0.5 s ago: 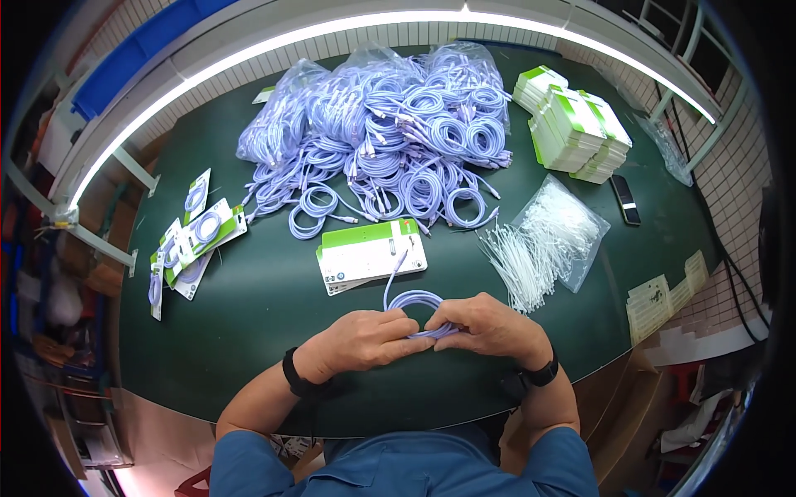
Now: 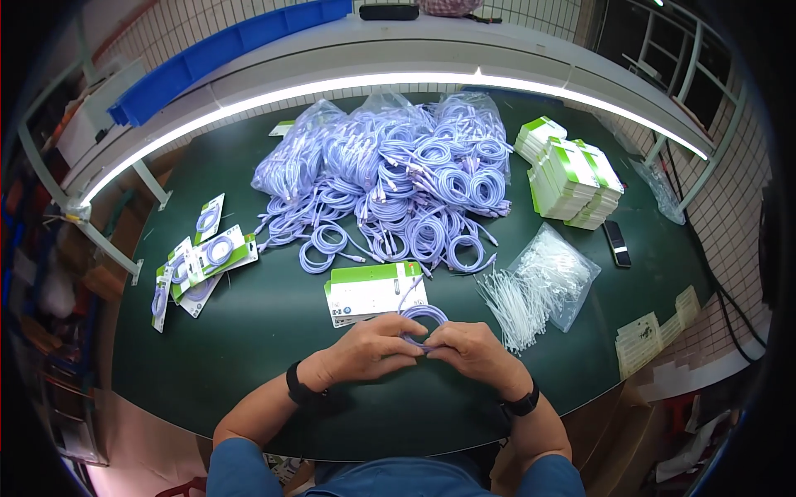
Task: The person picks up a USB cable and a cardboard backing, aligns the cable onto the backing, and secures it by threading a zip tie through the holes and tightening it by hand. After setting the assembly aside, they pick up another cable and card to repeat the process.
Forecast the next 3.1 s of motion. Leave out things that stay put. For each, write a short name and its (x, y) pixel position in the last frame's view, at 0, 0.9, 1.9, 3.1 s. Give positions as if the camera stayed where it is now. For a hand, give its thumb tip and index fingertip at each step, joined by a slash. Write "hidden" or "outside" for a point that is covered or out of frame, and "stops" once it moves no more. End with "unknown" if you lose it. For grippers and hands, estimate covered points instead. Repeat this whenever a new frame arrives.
coiled lavender USB cable: (423, 326) (450, 291) (441, 296) (428, 314)
green and white backing card: (377, 291) (385, 285) (400, 337) (417, 322)
left hand: (408, 361)/(423, 355) (374, 310)/(375, 273) (406, 349)/(412, 337) (411, 342)/(419, 328)
right hand: (432, 359)/(429, 346) (450, 321)/(456, 308) (432, 322)/(439, 316) (433, 345)/(435, 334)

